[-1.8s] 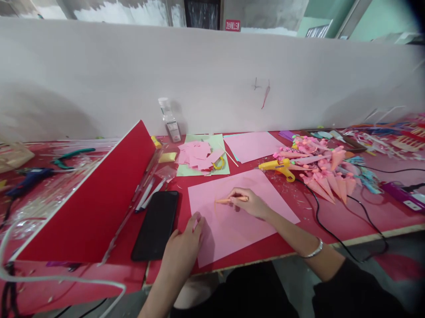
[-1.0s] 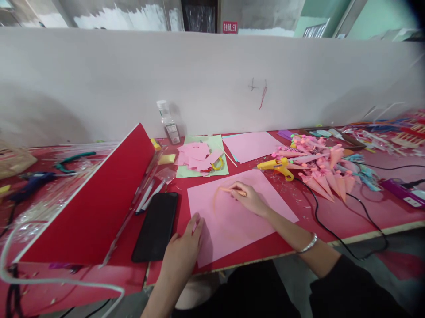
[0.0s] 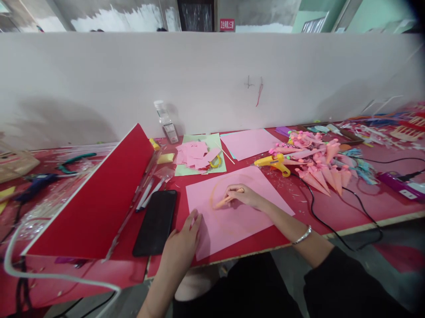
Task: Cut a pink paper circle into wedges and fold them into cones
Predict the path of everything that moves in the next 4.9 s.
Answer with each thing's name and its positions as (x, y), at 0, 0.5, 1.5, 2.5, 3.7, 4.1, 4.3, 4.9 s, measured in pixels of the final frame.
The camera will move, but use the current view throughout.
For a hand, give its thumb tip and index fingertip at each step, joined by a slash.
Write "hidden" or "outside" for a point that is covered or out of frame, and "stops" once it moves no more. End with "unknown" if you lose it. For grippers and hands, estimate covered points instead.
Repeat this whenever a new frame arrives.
pink paper sheet with drawn circle: (235, 211) (235, 211) (235, 210) (233, 210) (217, 220) (217, 228) (216, 212) (216, 205)
orange marker: (229, 199) (235, 206) (284, 199) (290, 215) (253, 227) (256, 236) (257, 235) (252, 199)
left hand: (194, 232)/(200, 216) (194, 230)/(200, 216) (198, 258)/(212, 234) (206, 262)/(213, 230) (180, 187)/(188, 182) (173, 202)/(187, 197) (176, 188)/(186, 184) (200, 233)/(196, 217)
right hand: (228, 196)/(229, 201) (233, 195)/(235, 206) (281, 204)/(277, 200) (279, 215)/(283, 216) (246, 248)/(244, 224) (249, 257)/(245, 239) (248, 256)/(246, 234) (245, 206)/(242, 200)

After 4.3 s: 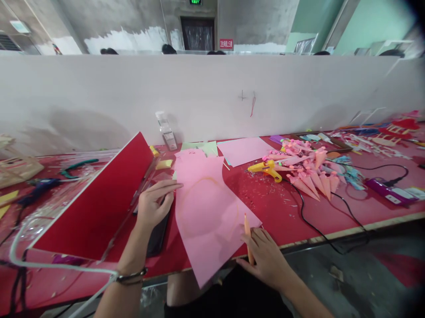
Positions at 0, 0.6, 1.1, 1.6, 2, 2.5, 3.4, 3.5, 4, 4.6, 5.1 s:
pink paper sheet with drawn circle: (209, 214) (209, 208) (209, 211) (209, 211) (209, 210) (215, 206) stops
orange marker: (248, 238) (241, 202) (198, 187) (195, 196) (200, 205) (202, 181) (243, 231) (243, 237) (255, 262) (190, 195) (169, 176)
left hand: (171, 191)/(182, 187) (194, 236)/(190, 221) (192, 243)/(193, 229) (188, 244)/(194, 229) (185, 250)/(193, 236) (182, 242)/(161, 215) (220, 228)/(227, 222) (222, 232)/(227, 227) (232, 236)/(242, 235) (182, 202)/(186, 197) (175, 186)/(171, 180)
right hand: (239, 259)/(238, 237) (235, 208)/(233, 202) (195, 186)/(193, 190) (193, 193)/(194, 199) (198, 201)/(200, 207) (205, 172)/(200, 183) (229, 233)/(224, 243) (229, 235)/(221, 244) (238, 259)/(243, 263) (273, 186)/(269, 183) (273, 176)/(271, 171)

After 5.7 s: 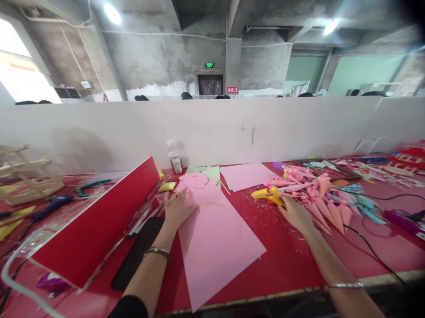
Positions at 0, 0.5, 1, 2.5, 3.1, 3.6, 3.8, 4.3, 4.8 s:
pink paper sheet with drawn circle: (214, 237) (228, 249) (222, 271) (210, 263) (216, 269) (218, 269) (219, 270) (221, 268) (220, 263)
scissors with yellow and red handles: hidden hidden (214, 193) hidden (213, 174) (210, 166) (209, 160) (207, 155) (189, 174)
small pink paper strip: hidden hidden hidden hidden hidden hidden hidden (210, 172) (202, 194)
left hand: (196, 205)/(187, 190) (196, 216)/(198, 206) (203, 227)/(199, 229) (204, 220)/(203, 216) (203, 221)/(204, 216) (202, 222)/(203, 214) (202, 221)/(204, 214) (203, 222)/(204, 213) (202, 205)/(194, 196)

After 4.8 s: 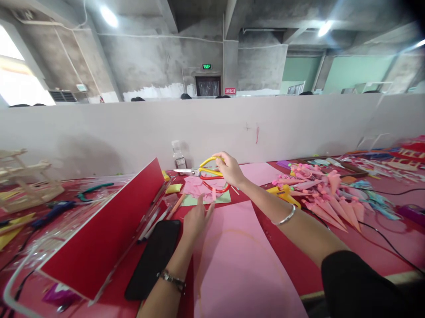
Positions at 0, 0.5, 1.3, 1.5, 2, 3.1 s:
pink paper sheet with drawn circle: (239, 267) (239, 267) (239, 267) (239, 267) (245, 244) (201, 238)
scissors with yellow and red handles: (203, 173) (201, 178) (217, 171) (222, 165) (257, 168) (268, 232)
small pink paper strip: (214, 193) (214, 200) (205, 198) (207, 197) hidden hidden
left hand: (213, 205)/(203, 197) (214, 209)/(211, 209) (209, 199)/(210, 207) (210, 200)/(211, 206) (208, 188)/(207, 190) (166, 206)/(164, 210)
right hand: (217, 159)/(211, 158) (217, 164)/(211, 162) (231, 163)/(226, 159) (238, 161)/(233, 156) (284, 164)/(275, 158) (287, 234)/(284, 227)

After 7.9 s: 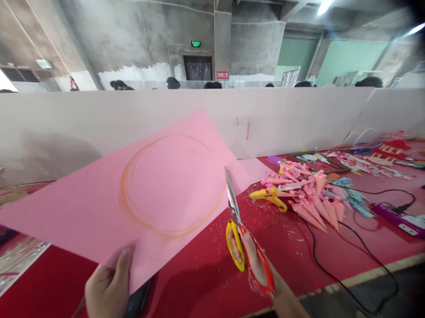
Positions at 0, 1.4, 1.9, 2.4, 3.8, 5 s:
pink paper sheet with drawn circle: (149, 193) (159, 196) (160, 200) hidden (160, 172) (165, 184)
scissors with yellow and red handles: (239, 230) hidden hidden (244, 231) (239, 219) (233, 215)
left hand: (131, 249)/(130, 258) (131, 247)/(130, 247) (126, 249)/(125, 248) unknown

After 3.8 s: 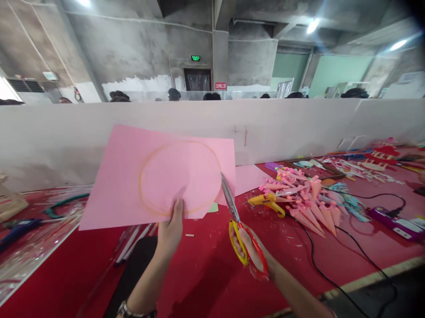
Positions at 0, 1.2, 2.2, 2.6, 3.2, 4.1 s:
pink paper sheet with drawn circle: (163, 178) (167, 190) (168, 185) (167, 184) (163, 181) (166, 175)
scissors with yellow and red handles: (238, 223) (232, 220) (233, 215) (234, 213) stops
left hand: (180, 202)/(180, 199) (189, 209)/(195, 230) (189, 209)/(192, 230) (189, 209)/(190, 230) (184, 208)/(182, 228) (182, 208)/(181, 226)
right hand: (239, 229)/(234, 239) (231, 221)/(227, 231) (231, 220)/(228, 227) (232, 217)/(229, 224) (232, 219)/(227, 224) (234, 215)/(229, 223)

